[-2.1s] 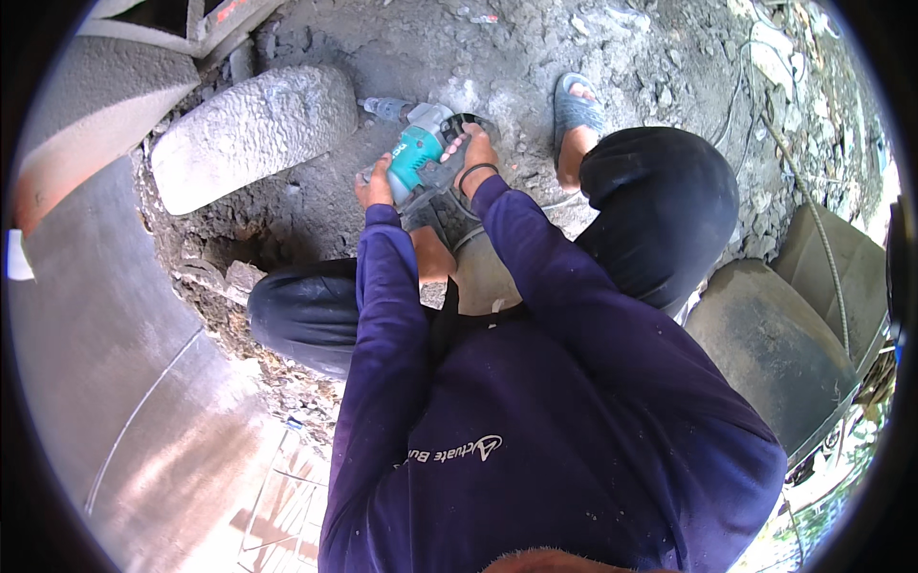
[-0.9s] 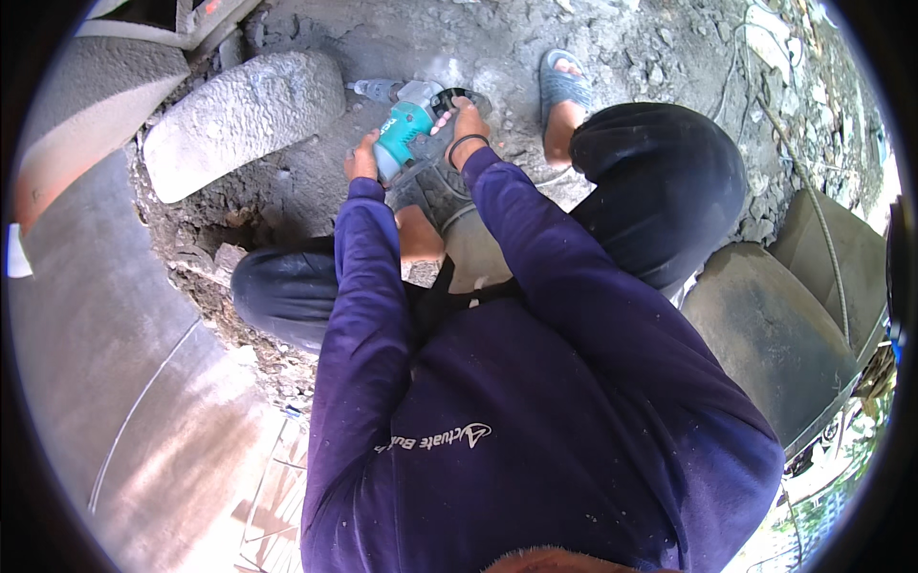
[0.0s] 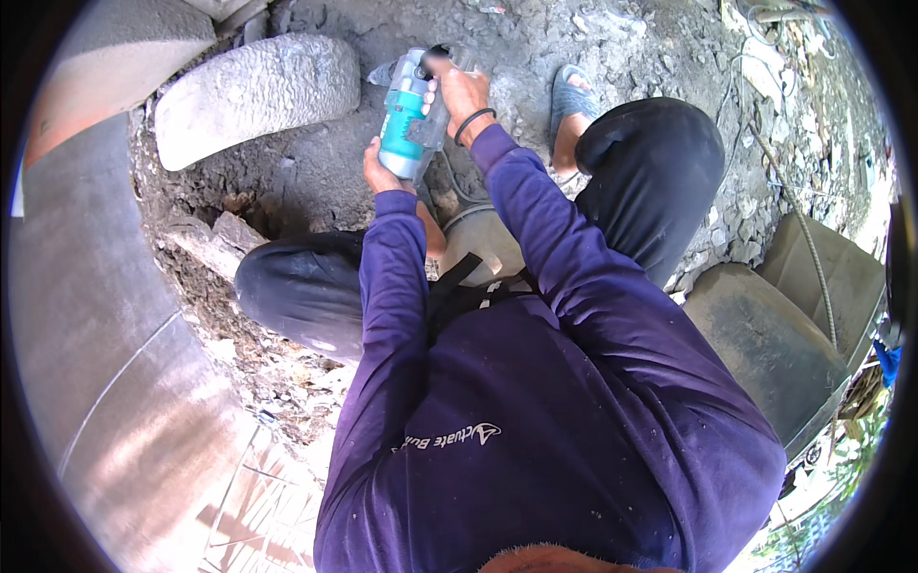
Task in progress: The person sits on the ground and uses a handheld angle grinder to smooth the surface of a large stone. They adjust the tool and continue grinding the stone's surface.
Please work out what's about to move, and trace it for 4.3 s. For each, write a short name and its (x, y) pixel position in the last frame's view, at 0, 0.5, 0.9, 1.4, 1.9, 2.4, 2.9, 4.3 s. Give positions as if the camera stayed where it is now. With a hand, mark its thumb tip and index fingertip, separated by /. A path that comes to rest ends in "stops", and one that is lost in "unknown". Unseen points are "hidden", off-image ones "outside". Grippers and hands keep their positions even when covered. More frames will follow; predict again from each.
teal and gray corded power tool: (407, 105) (380, 105) (390, 71) (390, 59) (393, 58) (409, 61) (420, 78) (418, 130)
left hand: (371, 139)/(382, 132) (363, 142)/(383, 129) (389, 106)/(377, 120) (401, 91)/(395, 95) (407, 83)/(404, 87) (423, 89)/(418, 92) (436, 131)/(459, 149) (389, 148)/(407, 149)
right hand: (428, 60)/(432, 75) (387, 61)/(389, 74) (395, 26)/(398, 38) (393, 23)/(397, 24) (402, 18)/(404, 21) (414, 13)/(419, 27) (429, 33)/(433, 46) (440, 99)/(443, 109)

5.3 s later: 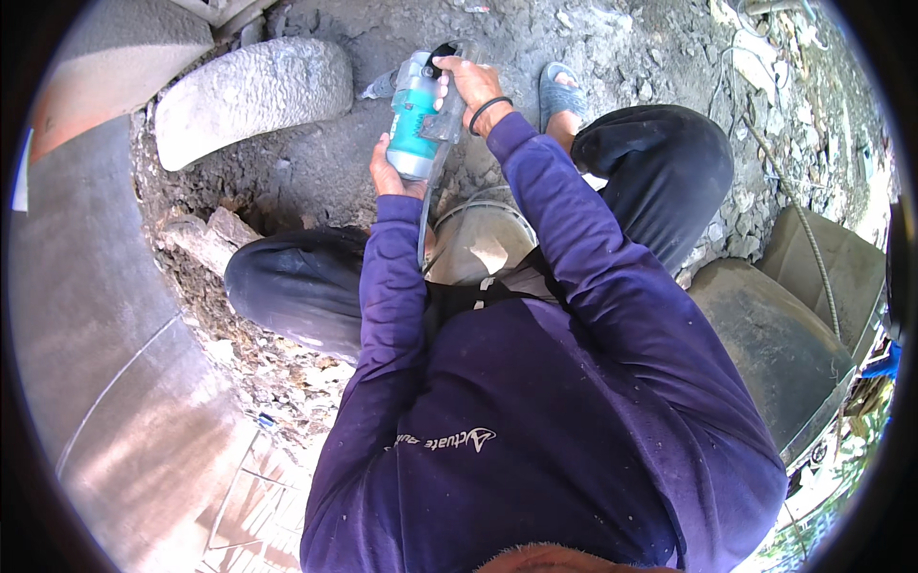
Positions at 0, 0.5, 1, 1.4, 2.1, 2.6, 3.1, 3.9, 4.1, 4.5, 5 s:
teal and gray corded power tool: (415, 106) (391, 148) (380, 137) (376, 122) (416, 118) (406, 129) (406, 130) (456, 128) (452, 125) (395, 156) (379, 170)
left hand: (380, 134)/(400, 129) (361, 176)/(381, 168) (352, 165)/(368, 161) (343, 142)/(356, 146) (384, 137)/(395, 141) (376, 146)/(378, 155) (379, 157)/(387, 161) (417, 149)/(411, 158) (412, 153)/(426, 156) (389, 186)/(407, 165) (382, 198)/(392, 184)
right hand: (436, 59)/(443, 69) (414, 117)/(417, 128) (397, 104)/(401, 117) (407, 81)/(406, 95) (435, 80)/(438, 92) (436, 105)/(437, 110) (430, 115)/(435, 119) (485, 108)/(489, 112) (467, 100)/(471, 105) (374, 140)/(382, 143) (361, 155)/(371, 162)

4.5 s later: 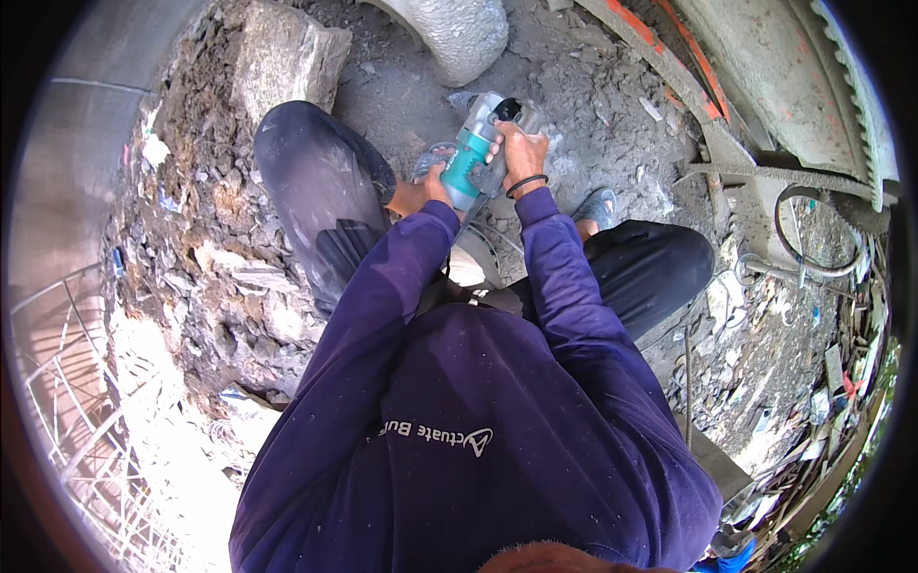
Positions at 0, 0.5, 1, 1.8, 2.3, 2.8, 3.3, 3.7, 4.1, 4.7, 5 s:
teal and gray corded power tool: (475, 146) (448, 143) (429, 137) (437, 114) (443, 123) (474, 135) (492, 156) (482, 155) (485, 147) (477, 150) (483, 161)
left hand: (436, 161)/(458, 161) (418, 165)/(432, 163) (402, 163)/(420, 163) (394, 154)/(417, 150) (415, 158)/(431, 161) (457, 168)/(455, 181) (452, 165)/(443, 177) (444, 164)/(435, 176) (432, 171)/(433, 187) (436, 169)/(444, 184) (457, 162)/(475, 173)
right hand: (496, 121)/(495, 128) (464, 121)/(464, 132) (436, 116)/(442, 117) (415, 100)/(424, 99) (435, 112)/(445, 109) (479, 121)/(480, 123) (499, 149)/(502, 154) (492, 152)/(494, 158) (499, 136)/(501, 143) (485, 146)/(488, 147) (505, 144)/(509, 151)

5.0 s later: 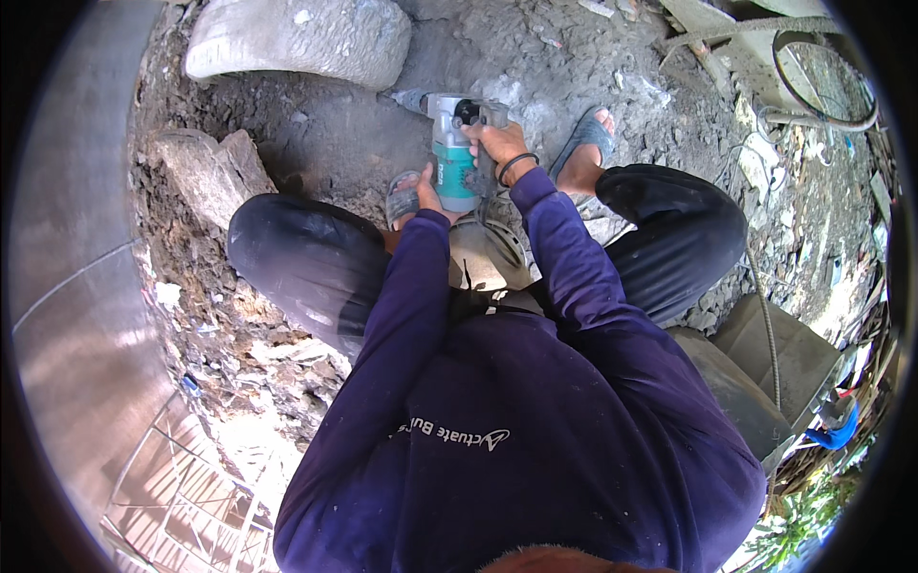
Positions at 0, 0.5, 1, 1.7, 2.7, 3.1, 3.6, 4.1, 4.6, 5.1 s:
teal and gray corded power tool: (455, 150) (465, 120) (467, 108) (473, 108) (468, 95) (441, 85) (428, 55) (448, 43) (450, 43) (457, 63)
left hand: (432, 161)/(457, 160) (444, 131)/(470, 130) (434, 129)/(460, 124) (447, 124)/(462, 125) (431, 121)/(448, 120) (416, 111)/(438, 106) (403, 83)/(428, 81) (427, 79)/(451, 74) (427, 80)/(451, 76) (438, 90)/(458, 87)
right hand: (465, 129)/(472, 132) (473, 88)/(479, 97) (485, 76)/(489, 84) (493, 79)/(496, 87) (486, 58)/(488, 64) (454, 43)/(457, 57) (438, 11)/(440, 20) (452, 0)/(457, 9) (453, 1)/(457, 7) (468, 26)/(473, 35)

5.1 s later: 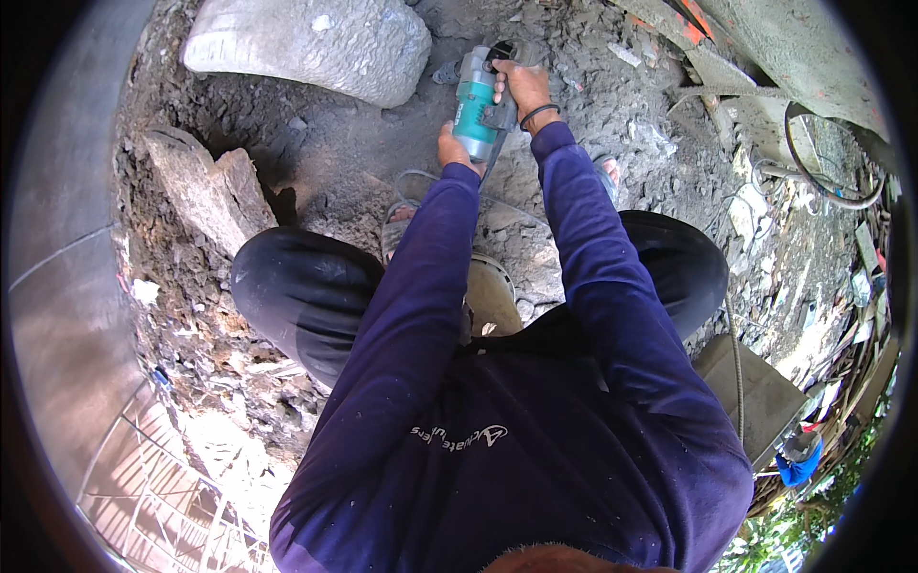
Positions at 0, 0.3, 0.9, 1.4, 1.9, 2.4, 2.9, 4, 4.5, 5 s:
teal and gray corded power tool: (476, 97) (448, 149) (493, 102) (465, 76) (475, 37) (494, 41) (491, 48) (454, 141) (462, 118) (469, 106)
left hand: (450, 120)/(469, 119) (417, 164)/(435, 161) (442, 121)/(460, 121) (438, 101)/(457, 96) (447, 67)/(471, 64) (465, 69)/(484, 67) (463, 74)/(479, 76) (422, 149)/(440, 145) (429, 131)/(442, 132) (430, 116)/(444, 123)
right hand: (497, 63)/(500, 73) (472, 126)/(470, 134) (533, 67)/(530, 73) (487, 37)/(486, 48) outside outside/(507, 1) (505, 3)/(508, 12) (483, 115)/(483, 120) (495, 96)/(493, 104) (502, 85)/(497, 93)

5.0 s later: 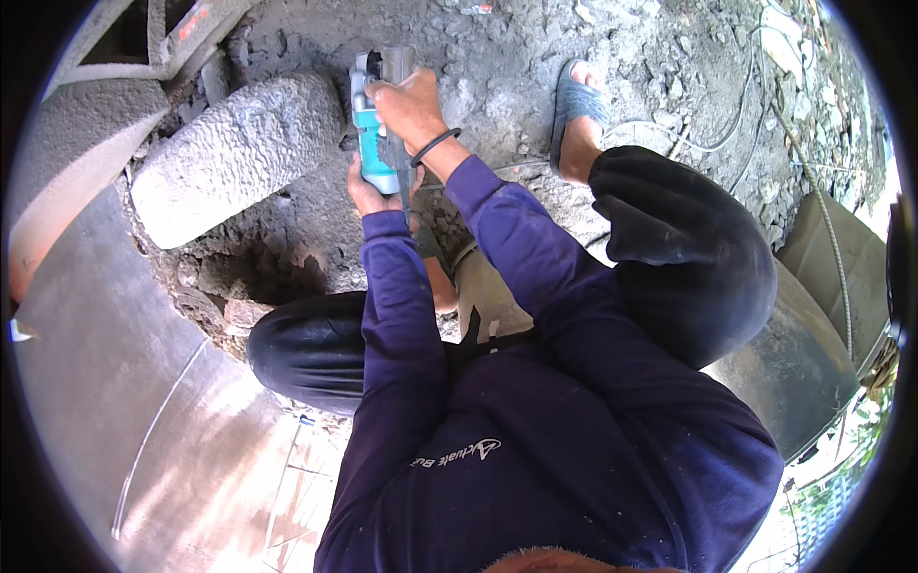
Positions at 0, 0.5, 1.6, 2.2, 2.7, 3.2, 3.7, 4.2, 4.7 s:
teal and gray corded power tool: (372, 123) (368, 123) (460, 128) (443, 128) (438, 129) (432, 133) (405, 141) stops
left hand: (350, 155)/(374, 142) (340, 159)/(365, 145) (447, 155)/(404, 148) (425, 166)/(388, 155) (422, 171)/(386, 164) (416, 172)/(381, 163) (371, 166)/(354, 169) (366, 156)/(360, 163) (367, 157)/(382, 156)
right hand: (373, 91)/(377, 101) (383, 83)/(386, 94) (517, 108)/(522, 118) (494, 110)/(498, 119) (487, 111)/(492, 120) (479, 110)/(484, 116) (442, 119)/(444, 126) (444, 108)/(445, 114) (436, 123)/(439, 130)

